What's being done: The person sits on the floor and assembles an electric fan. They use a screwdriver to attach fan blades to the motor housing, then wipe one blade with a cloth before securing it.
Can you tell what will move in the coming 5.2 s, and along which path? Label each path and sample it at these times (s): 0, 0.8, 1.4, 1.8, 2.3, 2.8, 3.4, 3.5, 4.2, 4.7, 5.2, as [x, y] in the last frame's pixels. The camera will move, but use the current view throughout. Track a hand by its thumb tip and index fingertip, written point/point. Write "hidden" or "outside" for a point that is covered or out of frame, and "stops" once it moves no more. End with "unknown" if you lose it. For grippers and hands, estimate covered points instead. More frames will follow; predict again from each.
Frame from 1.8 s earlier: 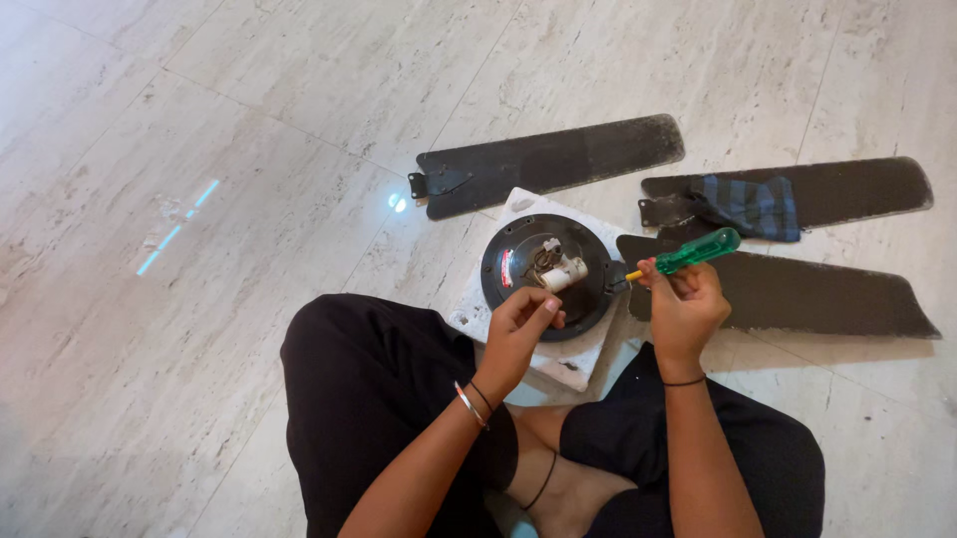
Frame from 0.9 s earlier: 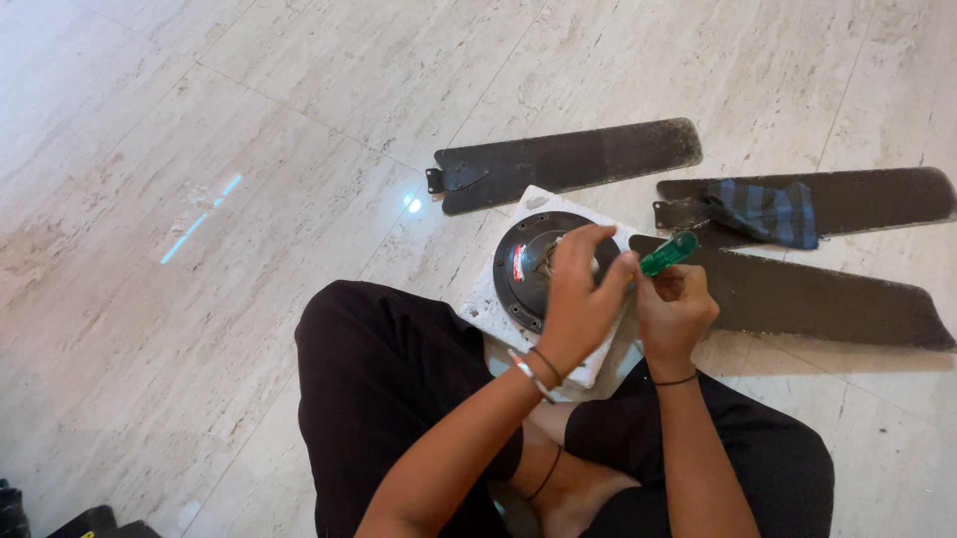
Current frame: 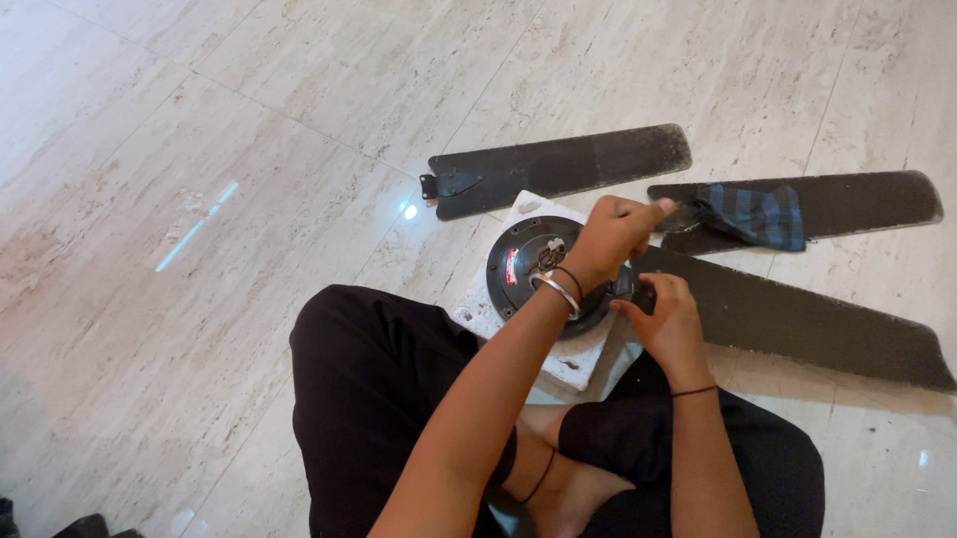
green and yellow screwdriver: [622, 239] [616, 245] [475, 321] [498, 331] [502, 334] [504, 332] [507, 330] [507, 328] [509, 327] stops
dark fan blade: [785, 320] [789, 320] [770, 303] stops
left hand: [669, 201]/[632, 241] [662, 224]/[625, 262] [427, 261]/[415, 304] [459, 268]/[444, 309] [469, 271]/[453, 308] [474, 271]/[459, 306] [483, 271]/[468, 306] [483, 270]/[470, 304] [485, 269]/[473, 304] stops
right hand: [613, 302]/[645, 276] [645, 322]/[633, 285] [733, 370]/[753, 355] [647, 344]/[658, 329] [646, 343]/[646, 332] [617, 360]/[616, 363] [708, 324]/[705, 319] [708, 325]/[705, 321] [704, 328]/[706, 326] [729, 337]/[720, 336] [609, 261]/[597, 253]

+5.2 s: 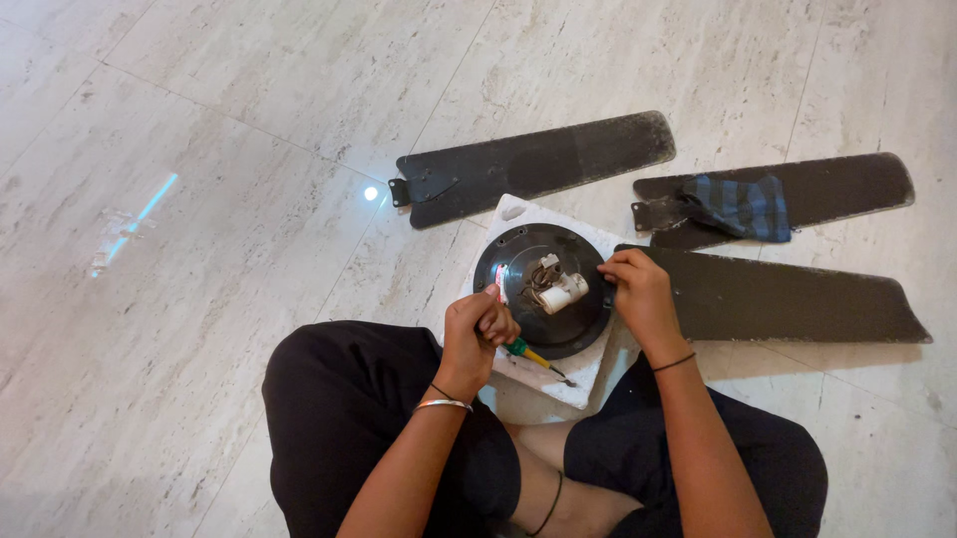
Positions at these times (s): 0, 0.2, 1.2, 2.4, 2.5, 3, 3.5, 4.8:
green and yellow screwdriver: [519, 348] [520, 346] [519, 351] [520, 353] [519, 353] [517, 352] [519, 358] [683, 292]
left hand: [491, 286]/[478, 327] [495, 284]/[480, 326] [494, 289]/[481, 329] [492, 289]/[477, 328] [492, 288]/[478, 328] [488, 288]/[477, 328] [491, 296]/[477, 335] [593, 380]/[606, 339]
right hand: [614, 271]/[601, 263] [612, 274]/[602, 268] [604, 281]/[605, 272] [613, 278]/[604, 271] [613, 277]/[603, 272] [612, 282]/[601, 269] [641, 282]/[641, 267] [682, 300]/[694, 265]

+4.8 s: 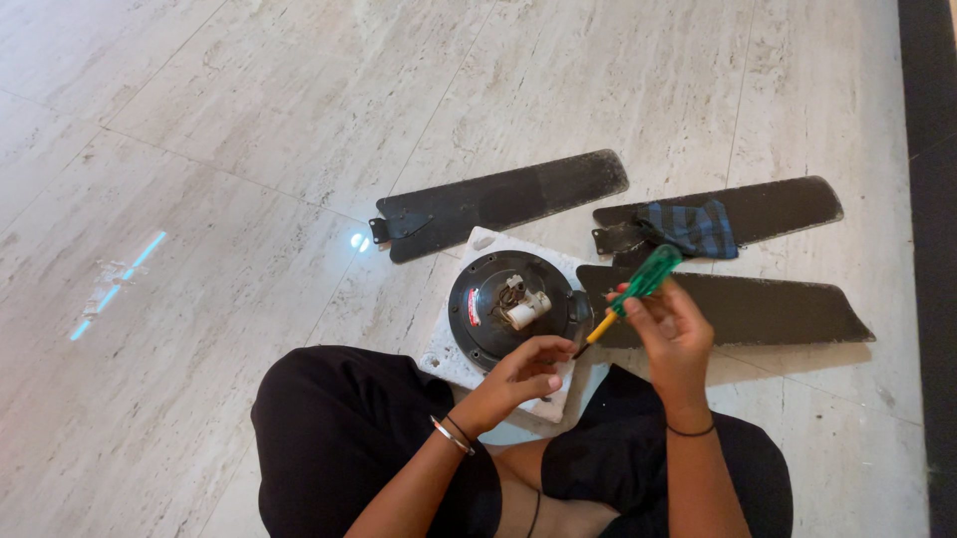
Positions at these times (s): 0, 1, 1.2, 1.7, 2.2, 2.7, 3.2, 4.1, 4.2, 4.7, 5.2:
green and yellow screwdriver: [630, 296] [624, 259] [625, 262] [624, 268] [630, 293] [596, 295] [665, 270] [641, 271] stops
small metal screw: [576, 356] [573, 286] [575, 289] [571, 295] [552, 351] [545, 352] [587, 301] [571, 299] stops
left hand: [557, 380]/[570, 345] [573, 394]/[586, 373] [574, 396]/[587, 375] [575, 401]/[587, 379] [561, 371]/[571, 350] [545, 357]/[557, 353] [558, 362]/[560, 354] stops
right hand: [629, 303]/[637, 272] [618, 261]/[634, 233] [621, 267]/[634, 235] [619, 273]/[630, 239] [645, 294]/[638, 254] [588, 327]/[581, 278] [637, 276]/[646, 259] [622, 274]/[631, 261] stops

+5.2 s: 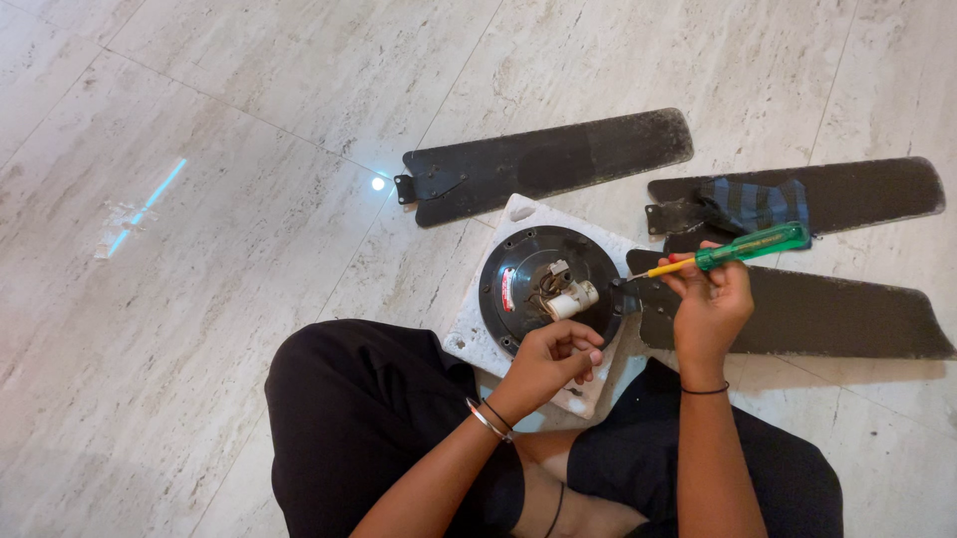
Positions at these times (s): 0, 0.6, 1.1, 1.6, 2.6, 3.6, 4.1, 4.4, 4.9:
green and yellow screwdriver: [715, 257] [714, 259] [710, 260] [711, 258] [708, 258] [703, 259] [698, 259] [725, 261] [697, 292]
left hand: [596, 356]/[598, 344] [596, 356]/[598, 344] [597, 358]/[599, 345] [598, 358]/[599, 345] [600, 360]/[602, 347] [620, 290]/[629, 249] [624, 295]/[637, 251] [624, 296]/[638, 249] [620, 333]/[609, 282]
right hand: [689, 259]/[701, 244] [689, 259]/[702, 245] [686, 260]/[699, 244] [685, 260]/[698, 243] [683, 261]/[695, 243] [680, 265]/[690, 245] [673, 266]/[684, 245] [696, 263]/[708, 250] [652, 304]/[650, 294]

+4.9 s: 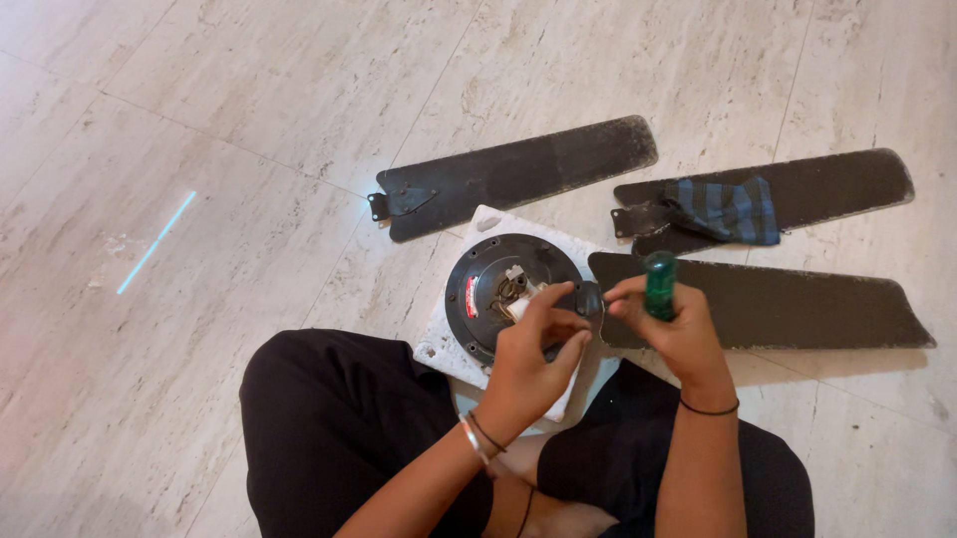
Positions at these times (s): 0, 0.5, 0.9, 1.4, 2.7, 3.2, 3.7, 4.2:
green and yellow screwdriver: [659, 296] [643, 332] [634, 298] [611, 293] [611, 291] [608, 291] [604, 291] [650, 304]
left hand: [583, 338]/[568, 289] [593, 353]/[580, 321] [614, 369]/[597, 330] [617, 371]/[612, 335] [616, 379]/[620, 345] [618, 379]/[620, 347] [618, 381]/[621, 348] [635, 373]/[623, 343]
right hand: [618, 309]/[616, 300] [615, 345]/[613, 335] [617, 300]/[618, 291] [600, 293]/[597, 290] [596, 293]/[598, 286] [589, 289]/[608, 292] [586, 297]/[597, 277] [636, 298]/[632, 289]

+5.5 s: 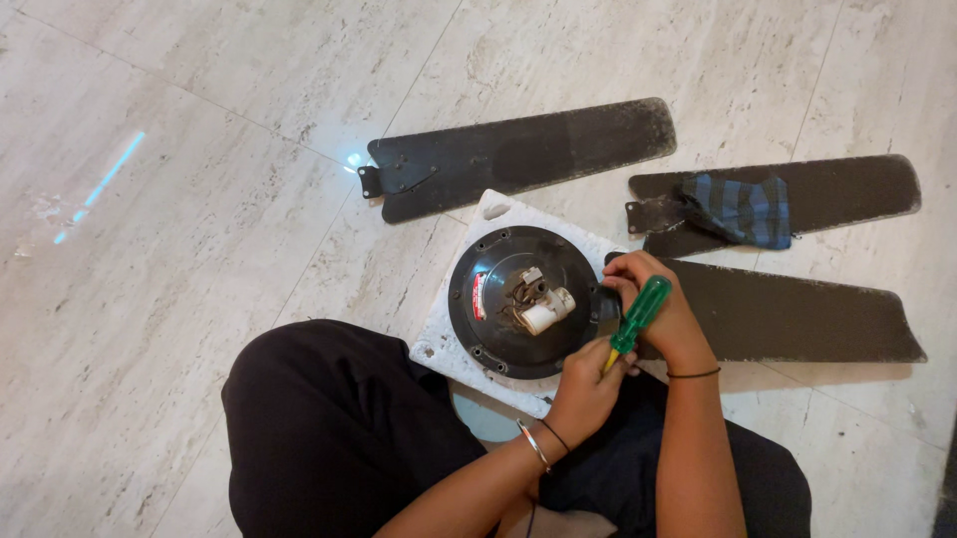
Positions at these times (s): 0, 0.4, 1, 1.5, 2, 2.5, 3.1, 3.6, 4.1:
small metal screw: hidden hidden hidden [650, 238] [649, 236] [600, 285] [597, 287] [592, 278] [592, 267]
right hand: [617, 277]/[612, 271] [638, 266]/[641, 254] [612, 255]/[611, 255] [656, 247]/[658, 243] [657, 240]/[659, 237] [612, 284]/[610, 277] [601, 288]/[608, 281] [597, 289]/[600, 277] [601, 284]/[591, 263]

